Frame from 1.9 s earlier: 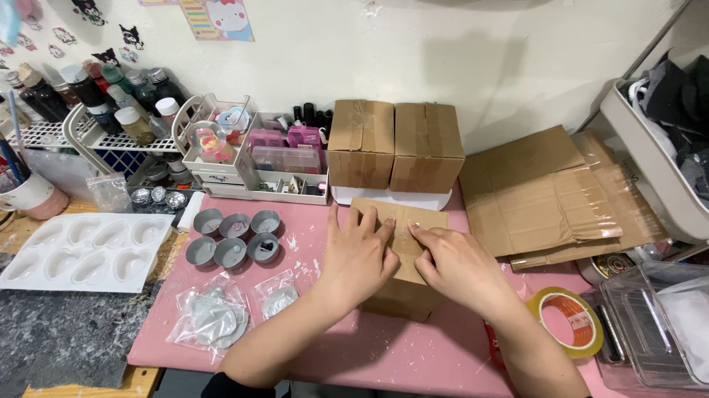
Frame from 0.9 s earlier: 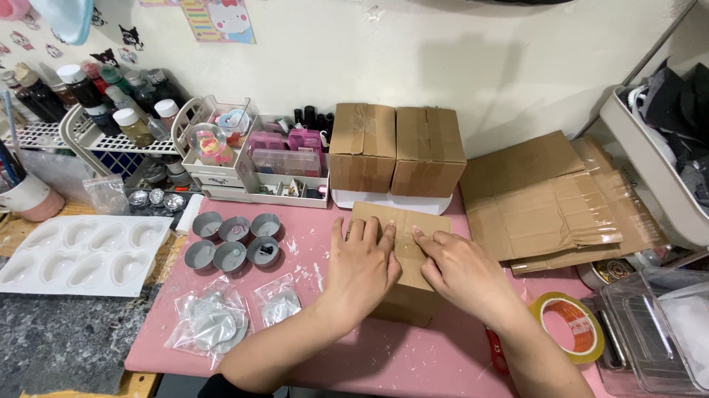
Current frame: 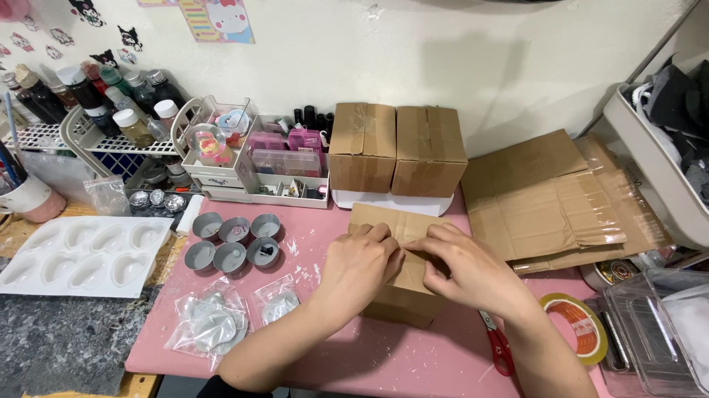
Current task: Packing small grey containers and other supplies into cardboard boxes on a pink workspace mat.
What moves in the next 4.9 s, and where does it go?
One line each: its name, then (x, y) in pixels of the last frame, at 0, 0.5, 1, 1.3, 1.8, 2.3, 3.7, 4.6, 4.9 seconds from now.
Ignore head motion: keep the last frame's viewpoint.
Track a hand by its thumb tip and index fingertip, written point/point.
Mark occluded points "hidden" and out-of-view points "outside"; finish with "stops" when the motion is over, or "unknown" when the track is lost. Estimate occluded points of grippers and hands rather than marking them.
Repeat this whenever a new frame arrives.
left hand: (398, 253)/(387, 254) (391, 252)/(384, 249) (390, 249)/(399, 227) (392, 262)/(400, 207) (393, 263)/(397, 207) (392, 260)/(393, 209) (393, 251)/(380, 224) (371, 231)/(346, 251) (370, 261)/(343, 234)
right hand: (432, 268)/(409, 242) (432, 272)/(413, 246) (432, 272)/(411, 243) (411, 272)/(396, 254) (412, 277)/(398, 250) (404, 279)/(391, 255) (433, 271)/(420, 238) (430, 266)/(442, 220) (437, 296)/(457, 220)

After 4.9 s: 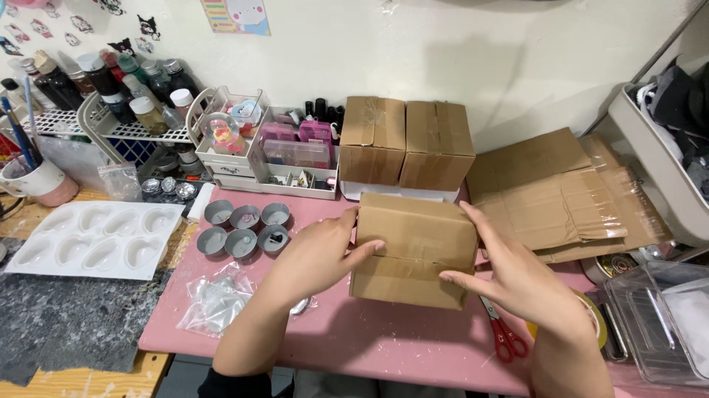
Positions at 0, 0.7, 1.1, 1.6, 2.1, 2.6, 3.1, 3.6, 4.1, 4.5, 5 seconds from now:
small cardboard box: (412, 251) (407, 257) (394, 264) (404, 275) (404, 269) (399, 268) (397, 262) (393, 269) (400, 250) (405, 241) (397, 253)
small grey cup: (275, 216) (275, 216) (275, 216) (275, 216) (275, 216) (275, 216) (275, 216) (275, 216) (275, 216) (277, 220) (289, 208)
left hand: (381, 246)/(354, 222) (376, 319)/(346, 275) (337, 293)/(308, 255) (364, 285)/(354, 249) (343, 275)/(345, 258) (347, 282)/(331, 259) (386, 322)/(381, 297) (387, 319)/(377, 307) (389, 312)/(378, 304) (376, 316)/(379, 294) (387, 312)/(374, 306)
right hand: (444, 282)/(464, 211) (429, 308)/(447, 283) (460, 316)/(448, 303) (480, 293)/(455, 264) (453, 289)/(451, 294) (453, 292)/(463, 251) (420, 260)/(414, 201) (423, 222)/(424, 215) (286, 238)/(277, 211) (268, 225)/(257, 207) (307, 225)/(283, 199)

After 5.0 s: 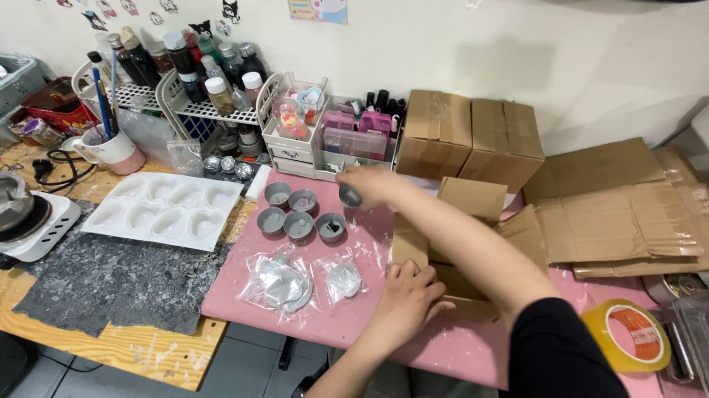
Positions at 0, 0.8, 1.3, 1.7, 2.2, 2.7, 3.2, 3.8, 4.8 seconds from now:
small cardboard box: (465, 249) (468, 266) (471, 261) (472, 260) (468, 258) (476, 249) (473, 254) (470, 263) (474, 263)
small grey cup: (350, 195) (446, 251) stops
small grey cup: (271, 221) (271, 221) (271, 221) (271, 221) (271, 221) (271, 221) (269, 229) (359, 223) (496, 259)
left hand: (451, 306)/(437, 299) (459, 315)/(444, 303) (460, 314)/(447, 302) (459, 315)/(446, 303) (458, 315)/(445, 303) (445, 297)/(447, 271) (440, 296)/(442, 269) (452, 315)/(439, 303) (458, 317)/(444, 305)
right hand: (364, 214)/(342, 186) (461, 252)/(441, 235) (492, 276)/(504, 259) (503, 272)/(531, 285) (497, 263)/(526, 273) (293, 236)/(279, 203) (274, 245)/(263, 212) (368, 242)/(344, 195) (492, 272)/(485, 252)

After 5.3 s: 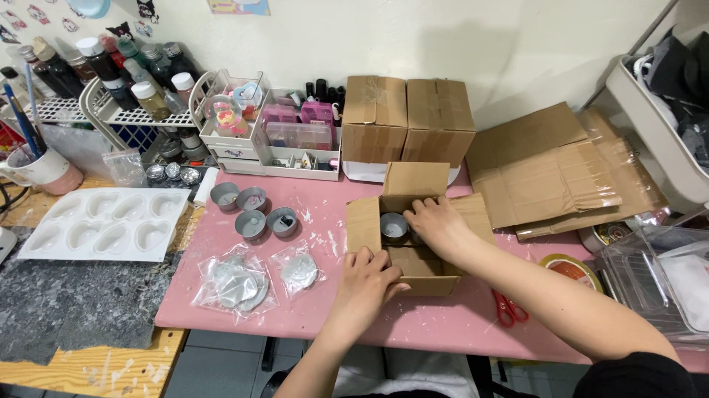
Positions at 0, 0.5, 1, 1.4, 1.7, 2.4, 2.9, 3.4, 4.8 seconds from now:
small cardboard box: (419, 234) (416, 228) (413, 226) (418, 227) (424, 242) (441, 257) (429, 262) (427, 260) (414, 258)
small grey cup: (421, 235) (410, 243) stops
small clear bag of silver lids: (297, 270) (297, 270) (296, 270) (304, 269) (321, 226) (412, 268) (400, 266) (400, 266) hidden
left hand: (406, 288)/(395, 278) (401, 284)/(396, 255) (386, 278)/(391, 250) (388, 279)/(393, 259) (388, 283)/(391, 272) (376, 251)/(383, 253) (375, 247)/(380, 244) (358, 254)/(368, 233) (375, 354)/(391, 267)
right hand: (420, 226)/(418, 220) (315, 247)/(300, 234) (316, 283)/(301, 242) (315, 272)/(315, 253) (335, 232)/(329, 207) (417, 270)/(407, 245) (421, 251)/(412, 224) (491, 256)/(503, 208) (468, 363)/(441, 257)

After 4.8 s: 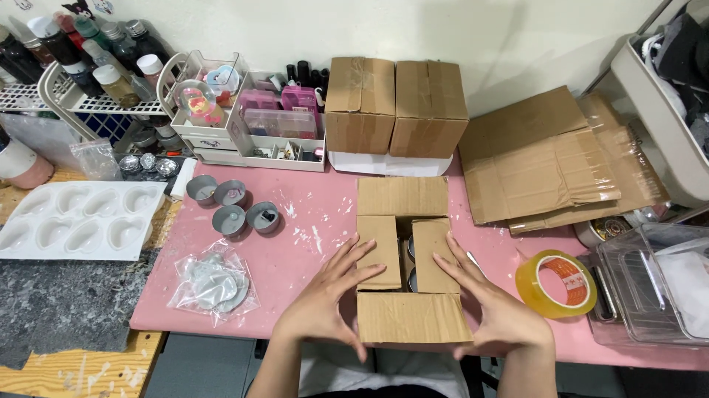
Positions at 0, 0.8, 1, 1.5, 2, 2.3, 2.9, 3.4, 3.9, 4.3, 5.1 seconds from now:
small cardboard box: (407, 260) (406, 246) (408, 245) (411, 246) (412, 256) (412, 261) stops
left hand: (366, 361)/(382, 270) (370, 273)/(364, 240) (370, 270)/(358, 229) (378, 272)/(352, 212) (377, 264)/(386, 224) (379, 267)/(386, 229) (381, 269)/(385, 224) (386, 275)/(360, 223) (387, 278)/(375, 233) (389, 273)/(391, 238) (399, 285)/(402, 263)
right hand: (462, 371)/(436, 259) (438, 270)/(460, 238) (446, 270)/(479, 236) (442, 255)/(465, 197) (451, 238)/(437, 223) (453, 255)/(435, 224) (435, 262)/(431, 221) (434, 263)/(429, 225) (446, 248)/(439, 219) (449, 262)/(438, 243) (414, 305)/(410, 265)

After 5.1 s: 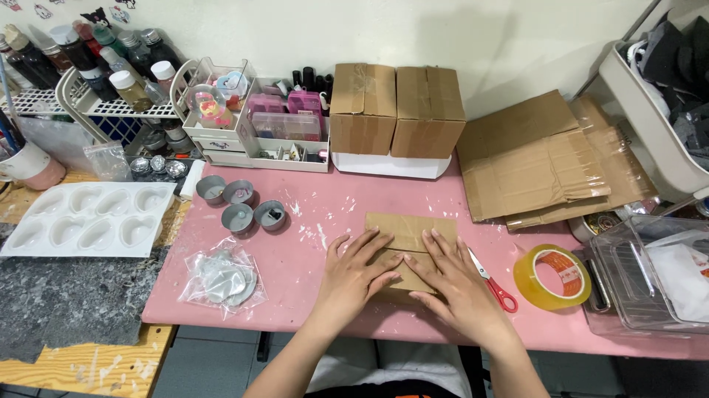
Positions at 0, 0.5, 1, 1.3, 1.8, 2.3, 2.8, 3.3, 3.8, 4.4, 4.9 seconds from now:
small cardboard box: (409, 260) (409, 257) (399, 237) stops
left hand: (397, 278)/(399, 257) (394, 276)/(393, 265) (400, 262)/(392, 233) (396, 264)/(391, 240) (395, 264)/(385, 248) (397, 263)/(390, 238) (403, 259)/(390, 227) (400, 256)/(386, 224) (397, 250)/(387, 222) (400, 254)/(384, 225) (399, 256)/(387, 225)
right hand: (412, 298)/(408, 259) (413, 294)/(408, 266) (405, 267)/(402, 241) (401, 269)/(404, 246) (405, 267)/(413, 244) (406, 269)/(406, 246) (410, 258)/(412, 238) (408, 255)/(415, 222) (403, 254)/(401, 222) (433, 246)/(425, 226) (431, 246)/(434, 228)

